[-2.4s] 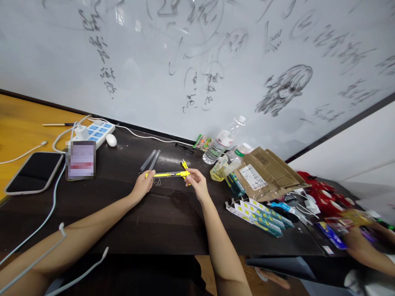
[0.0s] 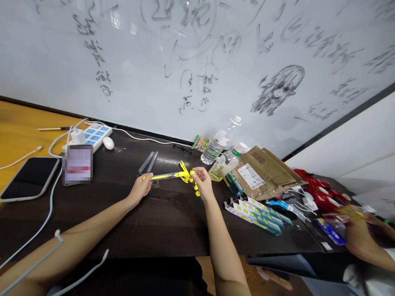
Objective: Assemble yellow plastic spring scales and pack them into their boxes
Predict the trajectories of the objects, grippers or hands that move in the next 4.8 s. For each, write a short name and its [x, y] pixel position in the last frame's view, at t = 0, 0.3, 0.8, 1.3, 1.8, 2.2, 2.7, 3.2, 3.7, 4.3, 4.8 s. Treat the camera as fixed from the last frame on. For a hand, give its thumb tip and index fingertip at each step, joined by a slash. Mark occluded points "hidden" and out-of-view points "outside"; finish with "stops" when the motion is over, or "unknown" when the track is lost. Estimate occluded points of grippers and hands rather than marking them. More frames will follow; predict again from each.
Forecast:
right hand: [192, 173]/[193, 170] [189, 176]/[190, 174] [189, 176]/[190, 175] [190, 175]/[189, 174] [189, 179]/[190, 177] [190, 177]/[191, 179] [190, 177]/[191, 180] [189, 177]/[191, 182] [191, 174]/[191, 184] [191, 174]/[191, 185] [191, 175]/[190, 181]

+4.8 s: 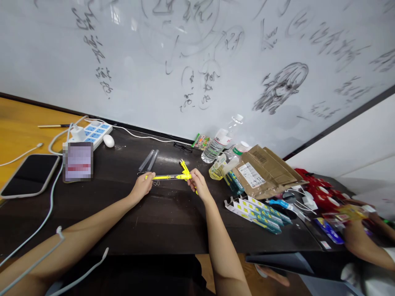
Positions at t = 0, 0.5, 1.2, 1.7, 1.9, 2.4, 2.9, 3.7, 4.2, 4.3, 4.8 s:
yellow spring scale: [168, 177] [167, 177] [167, 177] [170, 176] [172, 177] [174, 185] [167, 186] stops
left hand: [156, 174]/[152, 180] [156, 173]/[152, 179] [155, 173]/[152, 179] [159, 175]/[154, 184] [164, 179]/[158, 187] [169, 198]/[168, 194] [169, 192]/[170, 175] [168, 190]/[170, 177] stops
right hand: [191, 174]/[191, 180] [190, 174]/[190, 182] [189, 173]/[188, 180] [189, 173]/[187, 172] [191, 172]/[188, 170] [188, 175]/[184, 173] [175, 181]/[171, 176] [175, 175]/[173, 176] [177, 174]/[174, 172] [177, 174]/[175, 174] [178, 176]/[178, 176]

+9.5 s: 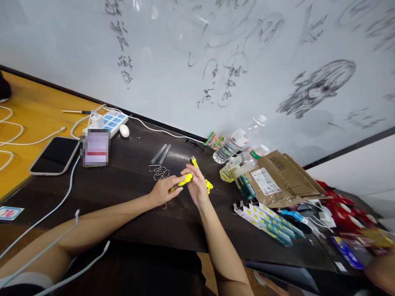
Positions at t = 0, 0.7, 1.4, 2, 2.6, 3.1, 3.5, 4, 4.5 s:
yellow spring scale: [178, 186] [177, 186] [177, 187] [174, 186] [172, 190] [173, 191] [160, 172] stops
left hand: [180, 188]/[185, 179] [180, 189]/[186, 179] [180, 189]/[187, 179] [181, 186]/[183, 172] [181, 185]/[181, 183] [181, 185]/[181, 182] [160, 160]/[162, 160] [159, 161]/[161, 160] [162, 163]/[163, 162]
right hand: [192, 177]/[188, 173] [192, 179]/[186, 174] [188, 180]/[192, 180] [188, 173]/[188, 174] [187, 174]/[186, 170] [188, 174]/[185, 168] [175, 180]/[173, 175] [167, 172]/[162, 170] [176, 169]/[175, 169]

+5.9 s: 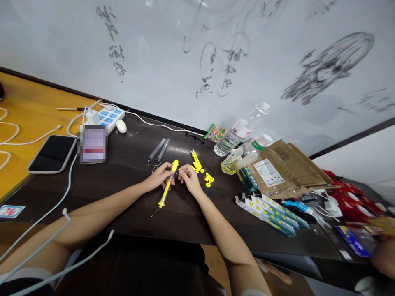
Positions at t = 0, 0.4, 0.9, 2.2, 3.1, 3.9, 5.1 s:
yellow spring scale: [169, 183] [169, 184] [167, 185] [162, 189] [161, 189] [163, 188] [160, 186]
metal hanging ring: [177, 175] [175, 176] [180, 172] [180, 176] hidden [182, 166] [180, 167]
left hand: [174, 172]/[173, 170] [175, 171]/[174, 170] [176, 174]/[176, 171] [174, 178]/[174, 181] [179, 176]/[175, 181] [176, 169]/[177, 182] [174, 169]/[171, 181]

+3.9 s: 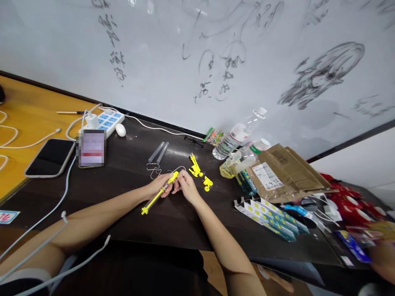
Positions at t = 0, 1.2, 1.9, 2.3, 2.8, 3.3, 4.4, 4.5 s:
yellow spring scale: [161, 192] [159, 190] [165, 196] [166, 191] [174, 188] [183, 185] [189, 182] [189, 181]
metal hanging ring: [181, 170] [179, 171] [180, 172] [184, 171] [190, 167] [197, 163] [205, 160] [201, 160]
left hand: [175, 173]/[176, 186] [173, 172]/[170, 185] [179, 183]/[177, 187] [177, 182]/[172, 185] [177, 180]/[178, 185] [182, 191]/[183, 186] [182, 197]/[186, 194] [182, 198]/[183, 192]
right hand: [177, 174]/[179, 179] [178, 173]/[180, 180] [179, 174]/[177, 175] [181, 174]/[176, 173] [189, 168]/[183, 169] [196, 165]/[188, 166] [203, 163]/[195, 162] [203, 163]/[194, 162]

